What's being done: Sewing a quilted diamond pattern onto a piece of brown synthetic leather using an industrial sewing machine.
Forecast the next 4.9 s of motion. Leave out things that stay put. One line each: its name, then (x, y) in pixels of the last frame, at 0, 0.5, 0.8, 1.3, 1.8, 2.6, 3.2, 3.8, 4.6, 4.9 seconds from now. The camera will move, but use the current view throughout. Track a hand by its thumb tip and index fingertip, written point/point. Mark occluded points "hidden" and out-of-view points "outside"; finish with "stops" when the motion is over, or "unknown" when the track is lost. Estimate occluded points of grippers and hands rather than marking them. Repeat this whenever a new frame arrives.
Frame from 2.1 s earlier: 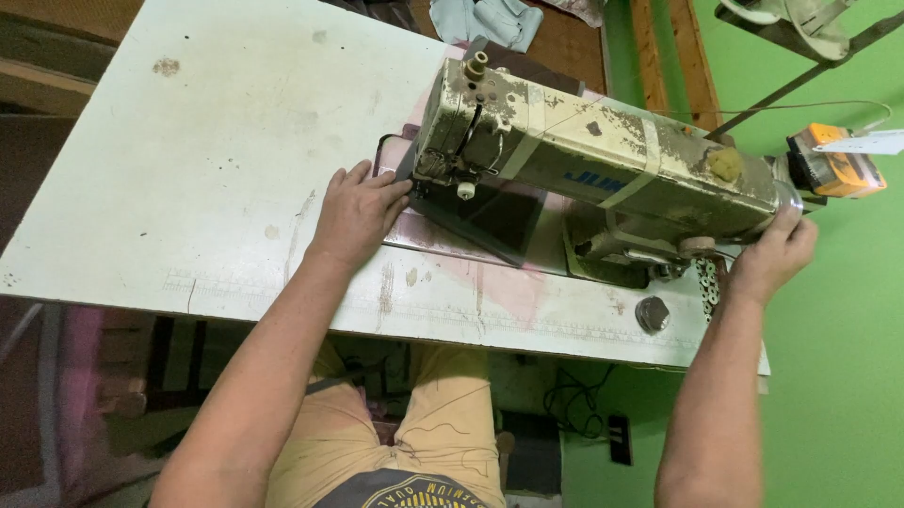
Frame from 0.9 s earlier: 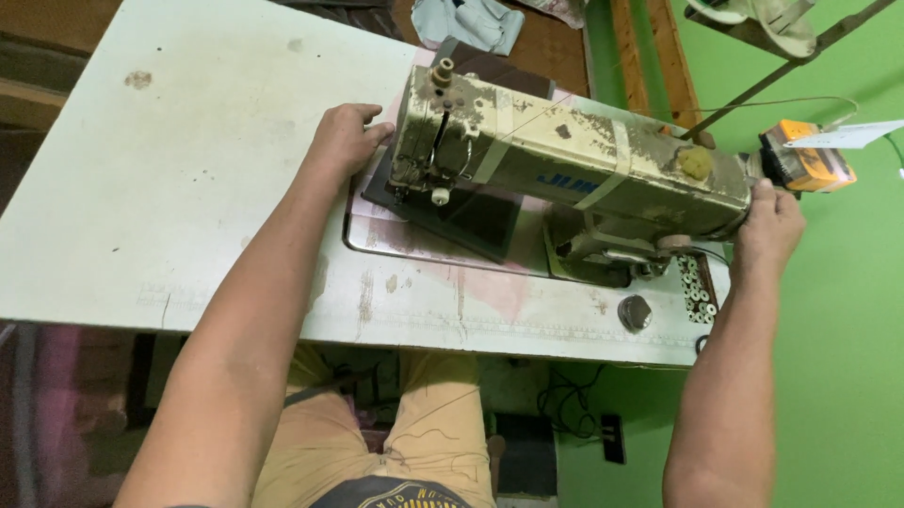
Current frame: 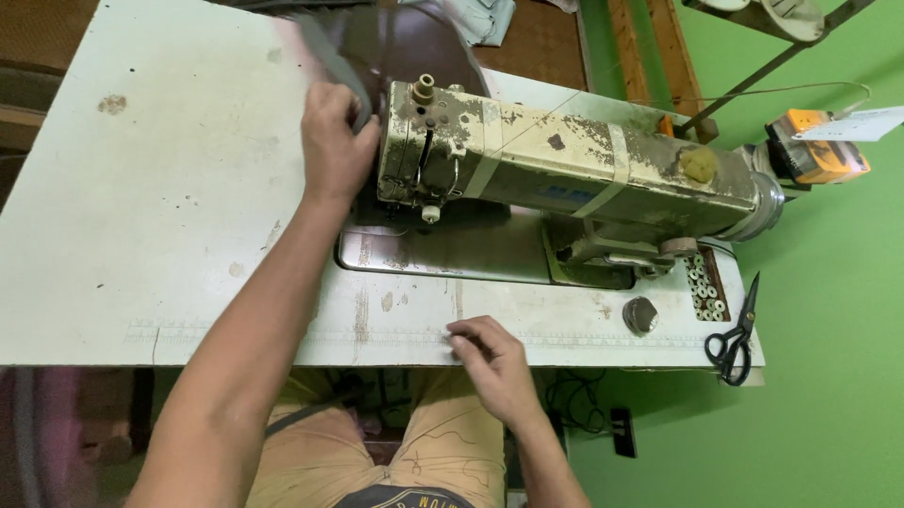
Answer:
brown quilted synthetic leather panel: (403, 56) (307, 79) (339, 66) (238, 79) (268, 410) (257, 417) (386, 404) (384, 416) (383, 407) (383, 407)
left hand: (364, 122)/(355, 128) (290, 147)/(241, 149) (274, 146)/(334, 118) (282, 182)/(299, 166) (290, 348)/(324, 329) (326, 385)/(323, 307) (392, 341)/(373, 332) (406, 337)/(377, 258) (403, 340)/(373, 254) (401, 344)/(372, 255)
right hand: (457, 341)/(447, 333) (399, 349)/(387, 343) (392, 343)/(381, 338) (394, 346)/(387, 340) (319, 430)/(336, 391) (325, 403)/(326, 396) (467, 486)/(469, 481) (466, 351)/(460, 330) (403, 276)/(409, 251) (398, 277)/(405, 250)

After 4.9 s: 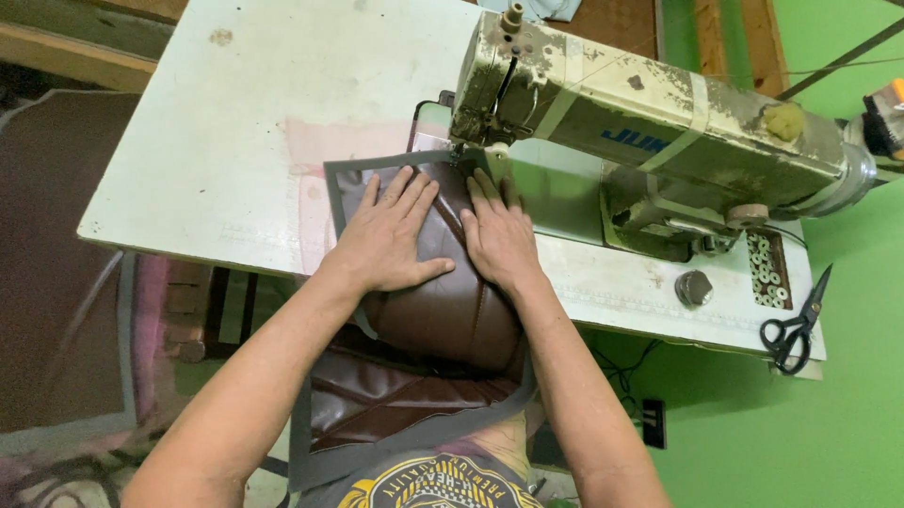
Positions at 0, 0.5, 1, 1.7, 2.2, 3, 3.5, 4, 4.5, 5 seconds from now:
brown quilted synthetic leather panel: (431, 332) (433, 321) (434, 303) (434, 291) (433, 293) (465, 351) (462, 349) (460, 339) (467, 320) (484, 291)
left hand: (454, 273)/(435, 189) (458, 261)/(439, 177) (460, 235)/(439, 154) (459, 211)/(436, 135) (436, 225)/(429, 171) (466, 276)/(432, 193) (458, 262)/(428, 196) (443, 257)/(428, 196) (438, 231)/(431, 173) (447, 191)/(443, 142)
right hand: (458, 210)/(465, 189) (455, 186)/(469, 206) (469, 178)/(477, 153) (470, 154)/(482, 171) (506, 307)/(565, 278) (533, 401)/(523, 379) (477, 277)/(493, 236) (483, 269)/(497, 231) (484, 243)/(500, 206) (491, 201)/(503, 165)

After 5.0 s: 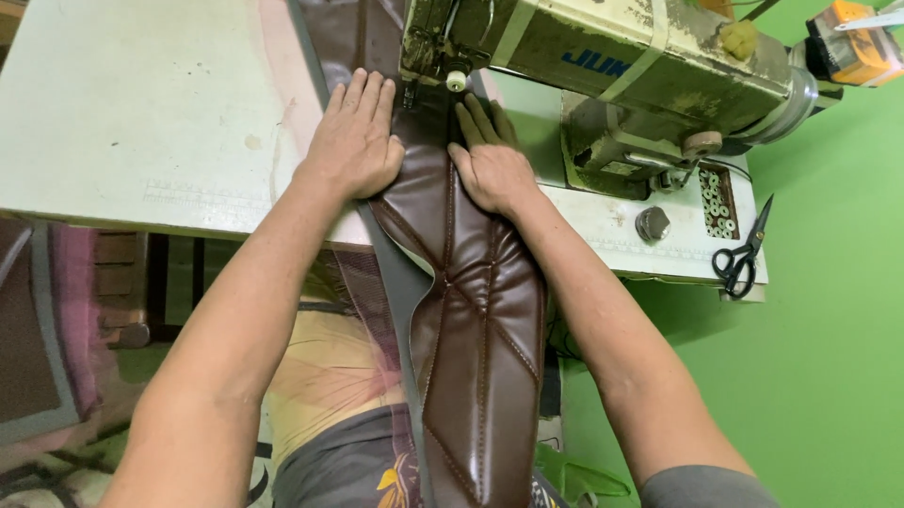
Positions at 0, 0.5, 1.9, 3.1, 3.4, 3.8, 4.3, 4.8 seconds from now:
brown quilted synthetic leather panel: (449, 240) (451, 205) (432, 176) (441, 170) (425, 167) (415, 173) (434, 165) (435, 157)
left hand: (401, 132)/(392, 79) (397, 101)/(396, 51) (424, 344)/(454, 316) (428, 342)/(455, 329) (427, 344)/(455, 331) (432, 347)/(452, 327) (440, 347)/(450, 335) (428, 344)/(457, 329)
right hand: (449, 144)/(459, 106) (450, 115)/(460, 86) (417, 205)/(422, 161) (644, 216)/(665, 210) (457, 178)/(440, 152) (424, 147)/(403, 129) (425, 260)/(391, 239) (433, 225)/(431, 186)

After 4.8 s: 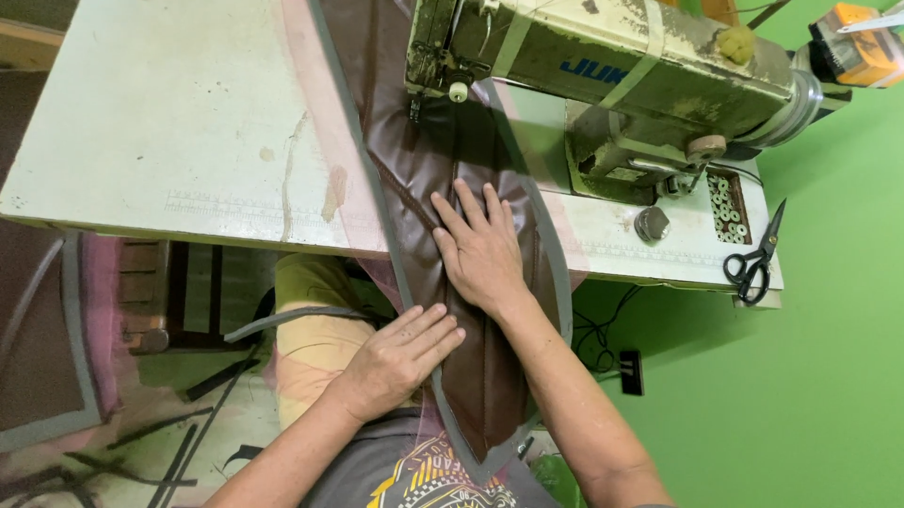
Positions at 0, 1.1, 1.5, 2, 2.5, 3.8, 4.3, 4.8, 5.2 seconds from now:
brown quilted synthetic leather panel: (438, 167) (436, 141) (438, 141) (442, 141) (445, 135) (440, 196) (443, 202) (443, 195) (446, 192)
left hand: (433, 349)/(461, 334) (437, 272)/(462, 259) (433, 250)/(464, 229) (440, 230)/(473, 204) (446, 216)/(470, 181) (417, 170)/(404, 128) (419, 164)/(408, 135) (420, 160)/(404, 121) (422, 173)/(400, 127)
right hand: (437, 232)/(435, 195) (448, 172)/(441, 143) (449, 150)/(442, 121) (455, 127)/(445, 101) (454, 107)/(463, 108) (435, 148)/(425, 121) (432, 146)/(425, 117) (433, 138)/(424, 104) (434, 138)/(424, 105)

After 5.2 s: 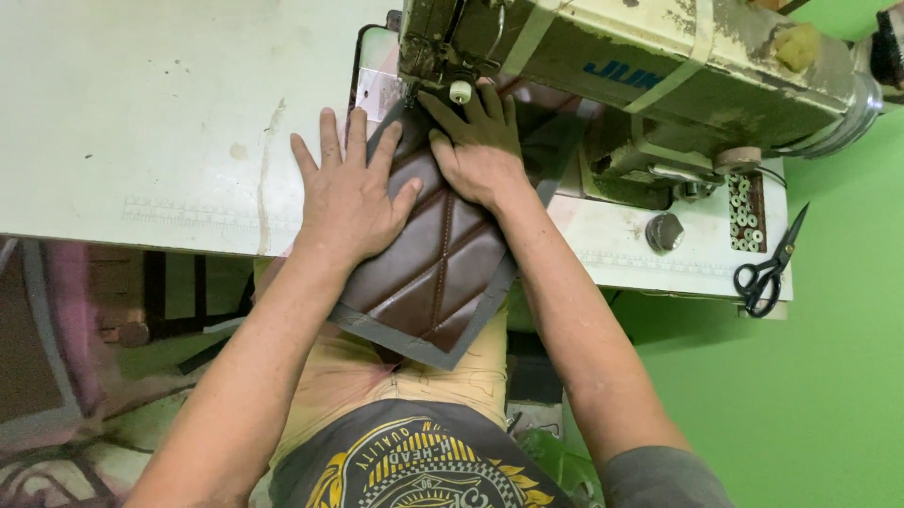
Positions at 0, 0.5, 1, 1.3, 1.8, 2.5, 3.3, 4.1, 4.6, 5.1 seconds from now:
brown quilted synthetic leather panel: (445, 198) (444, 196) (446, 165) (443, 163) (438, 144) (448, 137) (428, 131) (433, 137) (438, 134) (431, 126)
left hand: (419, 180)/(394, 123) (421, 181)/(395, 118) (437, 170)/(377, 82) (437, 187)/(370, 93) (436, 189)/(369, 92) (406, 193)/(371, 127) (400, 208)/(357, 137) (378, 202)/(363, 138) (377, 191)/(369, 136) (379, 159)/(369, 106)
right hand: (433, 134)/(423, 94) (434, 131)/(424, 86) (436, 97)/(454, 123) (435, 87)/(466, 125) (459, 108)/(488, 108) (578, 208)/(596, 177) (455, 180)/(439, 154) (430, 251)/(400, 228) (453, 215)/(449, 181) (457, 182)/(451, 149)

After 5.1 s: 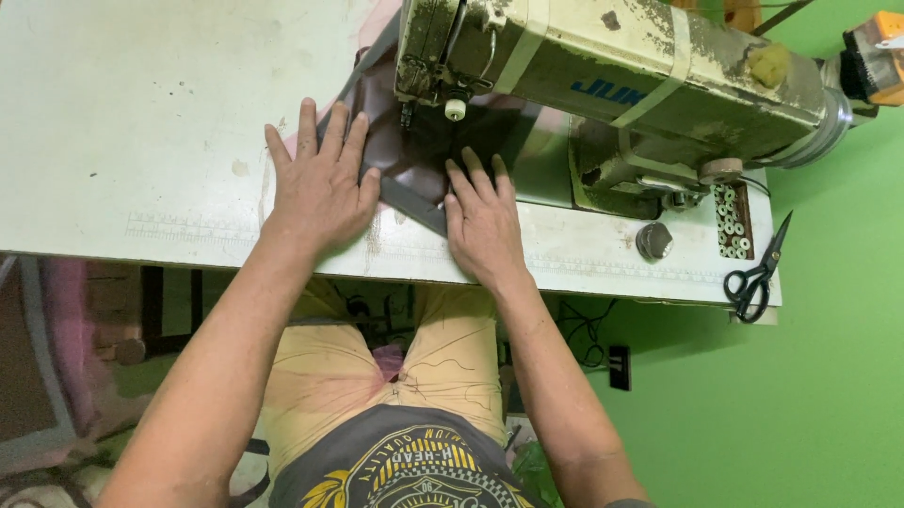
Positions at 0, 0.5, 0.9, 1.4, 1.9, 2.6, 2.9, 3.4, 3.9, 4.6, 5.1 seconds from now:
brown quilted synthetic leather panel: (424, 141) (412, 134) (415, 127) (423, 124) (385, 45) (318, 14) (317, 13) (226, 11) (130, 146) (128, 150) (113, 155)
left hand: (374, 173)/(364, 122) (373, 129)/(363, 73) (375, 111)/(365, 58) (377, 92)/(369, 41) (368, 57)/(355, 54) (357, 152)/(339, 190) outside (242, 102)/(215, 139) (344, 175)/(319, 125) (385, 149)/(369, 88) (373, 140)/(353, 81)
right hand: (450, 194)/(444, 163) (452, 161)/(451, 128) (453, 146)/(450, 120) (466, 128)/(459, 118) (512, 166)/(502, 167) (488, 186)/(482, 169) (488, 187)/(480, 166) (489, 187)/(484, 172) (593, 198)/(589, 210) (823, 135)/(792, 163) (810, 158)/(784, 165)

